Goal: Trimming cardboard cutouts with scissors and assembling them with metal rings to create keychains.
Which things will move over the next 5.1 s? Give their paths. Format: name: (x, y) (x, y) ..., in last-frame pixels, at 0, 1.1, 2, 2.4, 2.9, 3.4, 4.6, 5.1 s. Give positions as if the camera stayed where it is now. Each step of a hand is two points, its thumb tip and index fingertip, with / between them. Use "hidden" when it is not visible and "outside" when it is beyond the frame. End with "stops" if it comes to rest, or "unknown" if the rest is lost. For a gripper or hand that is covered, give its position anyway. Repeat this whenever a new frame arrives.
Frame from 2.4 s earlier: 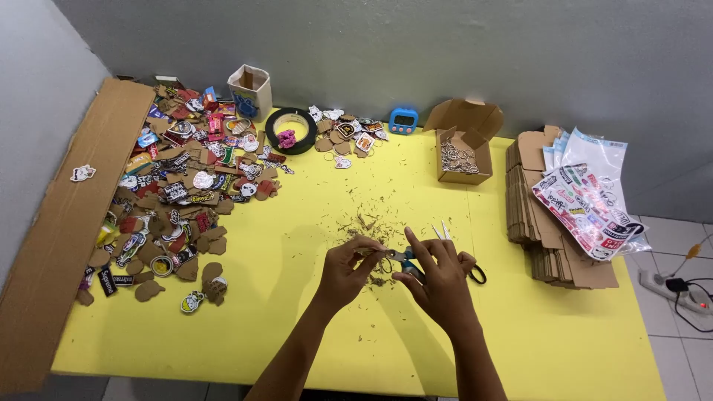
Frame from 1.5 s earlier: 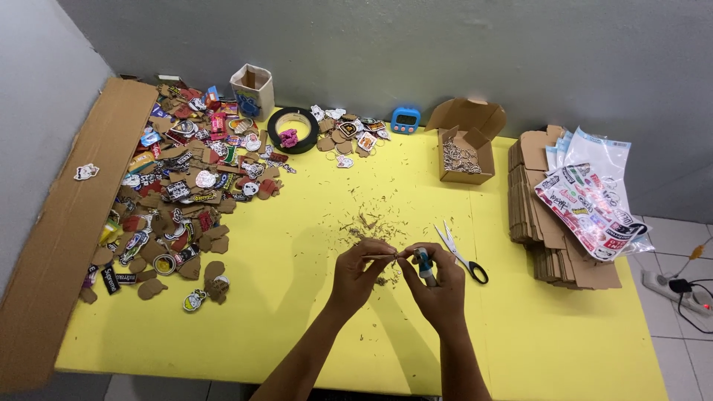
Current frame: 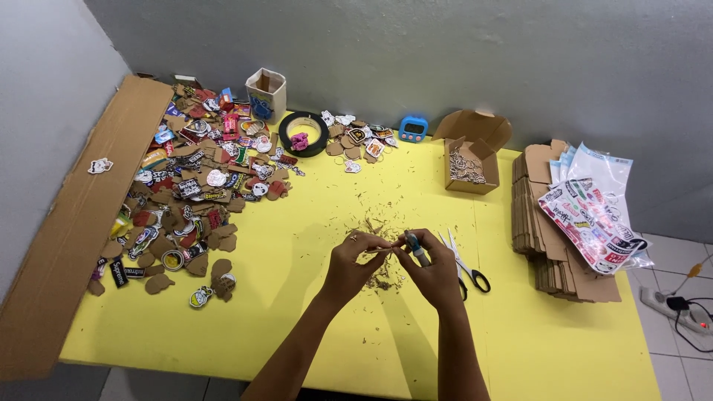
right hand: (395, 250)/(400, 240) (395, 251)/(396, 238) (398, 257)/(409, 246) (394, 263)/(411, 225) (391, 271)/(412, 225) (390, 271)/(408, 226) (392, 272)/(409, 228) (406, 260)/(413, 237)

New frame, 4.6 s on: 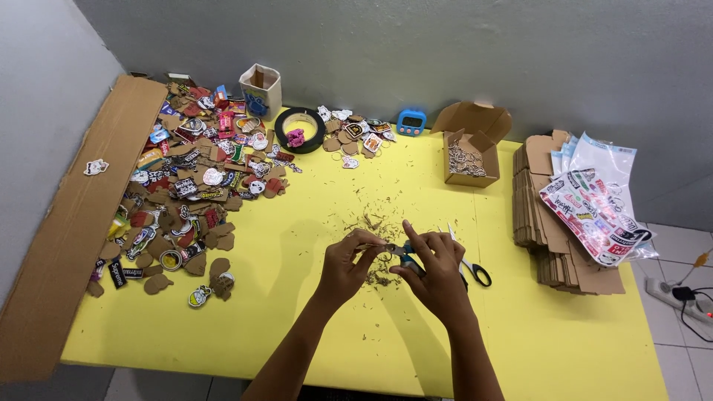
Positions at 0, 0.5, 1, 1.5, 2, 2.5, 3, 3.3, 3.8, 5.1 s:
teal-handled pliers: (405, 256) (418, 251) (480, 250) (504, 268) (506, 275) stops
black-handled scissors: (465, 261) (465, 261) (465, 261) (465, 261) (462, 267) (450, 254) (436, 234) (440, 234) (434, 231) (429, 225)
brown cardboard cutout keychain: (369, 247) (376, 233) (330, 116) stops
left hand: (381, 245)/(382, 246) (384, 235)/(382, 239) (350, 182)/(322, 154) (308, 222)/(304, 206) (300, 221)/(299, 209) (299, 221)/(301, 211) (300, 220)/(299, 208) (288, 217)/(285, 204) (208, 205)/(200, 190) (186, 134)/(184, 134)
right hand: (388, 269)/(405, 224) (403, 257)/(410, 233) (468, 245)/(482, 238) (494, 268)/(516, 261) (457, 285)/(472, 266) (427, 251)/(441, 241) (426, 243)/(434, 235) (430, 242)/(447, 234) (424, 242)/(441, 232) (421, 242)/(436, 237)

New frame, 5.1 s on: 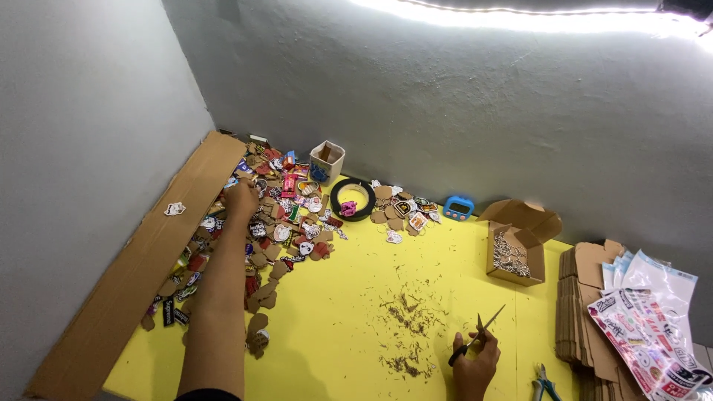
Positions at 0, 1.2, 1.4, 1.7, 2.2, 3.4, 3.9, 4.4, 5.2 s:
black-handled scissors: (476, 338) (424, 339) (413, 330) stops
dark sticker cardboard cutout: hidden (392, 279) (406, 288) (411, 297) (408, 300) stops
left hand: (255, 188)/(253, 188) (390, 281)/(386, 278) (405, 289)/(403, 278) (411, 299)/(406, 290) (407, 300)/(399, 298) (406, 303)/(393, 300) stops
right hand: (458, 337)/(473, 335) (411, 338)/(424, 315) (397, 338)/(404, 311) (395, 343)/(390, 331) (400, 348)/(393, 321) (397, 348)/(391, 328) (408, 355)/(392, 331) (402, 352)/(393, 347) (398, 350)/(393, 339)

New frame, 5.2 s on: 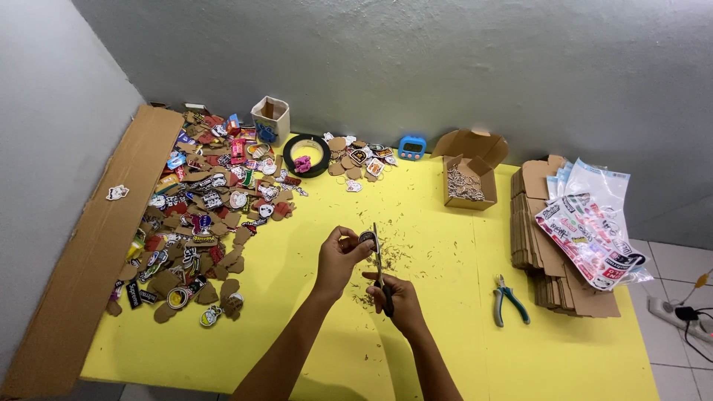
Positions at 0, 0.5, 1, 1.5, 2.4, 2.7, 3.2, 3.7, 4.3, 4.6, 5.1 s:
right hand: (367, 286)/(362, 277) (371, 282)/(369, 302) (368, 284)/(362, 271) (373, 284)/(359, 285) (376, 284)/(362, 273) (372, 283)/(363, 282) (373, 285)/(362, 276) (370, 286)/(366, 295) (372, 286)/(372, 307) (371, 287)/(366, 297) (372, 288)/(365, 286)

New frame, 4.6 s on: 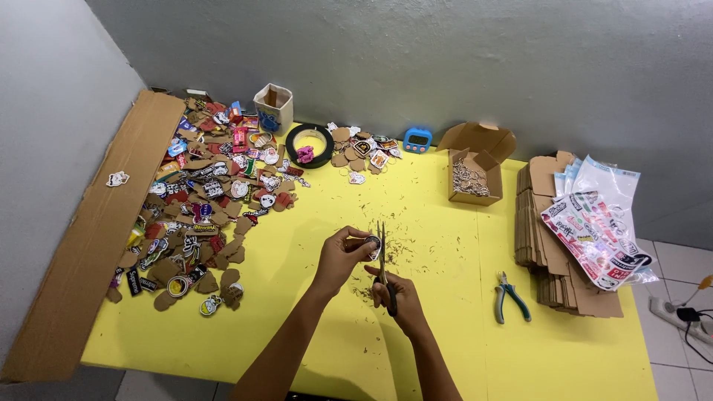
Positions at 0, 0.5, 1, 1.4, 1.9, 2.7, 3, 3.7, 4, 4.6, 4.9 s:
black-handled scissors: (383, 268) (384, 268) (383, 270) (383, 268) (384, 270) (428, 257) (445, 264) stops
dark sticker cardboard cutout: (373, 247) (374, 247) (372, 247) (373, 246) (374, 248) (366, 245) (366, 248) (370, 260) (378, 261) (386, 271) (385, 273)
small metal ring fitting: hidden hidden hidden hidden hidden hidden hidden hidden (410, 264) (404, 271) (395, 266)
left hand: (374, 244)/(370, 240) (375, 244)/(371, 240) (374, 244)/(374, 238) (374, 244)/(374, 237) (375, 246)/(376, 235) (370, 244)/(368, 233) (368, 245)/(365, 243) (369, 257)/(371, 250) (379, 272)/(381, 251) (385, 285)/(389, 264) (386, 283)/(389, 265)
right hand: (373, 282)/(368, 292) (374, 282)/(367, 280) (373, 282)/(364, 279) (373, 283)/(366, 273) (376, 281)/(365, 274) (403, 274)/(425, 255) (442, 285)/(455, 266) (401, 275)/(403, 263) (410, 270)/(412, 264) (406, 272)/(408, 273) (396, 265)/(401, 269)

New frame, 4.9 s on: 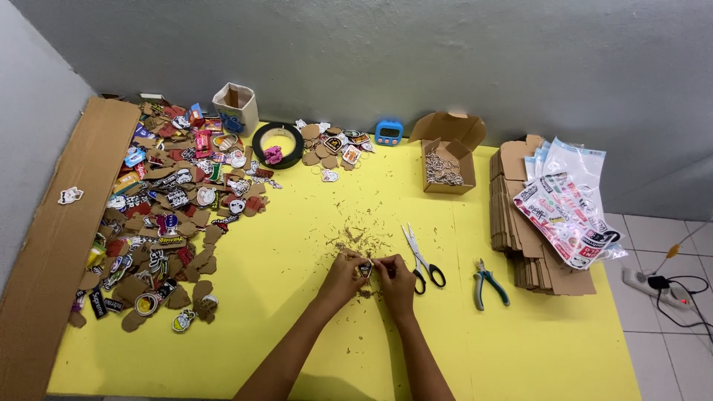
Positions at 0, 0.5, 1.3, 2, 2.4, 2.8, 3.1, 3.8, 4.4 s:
left hand: (365, 279)/(367, 261) (365, 281)/(367, 264) (363, 269)/(361, 258) (368, 256)/(370, 252) (368, 255)/(369, 251) (367, 254)/(369, 250) (367, 259)/(372, 256) (369, 268)/(369, 265) (375, 263)/(374, 262)

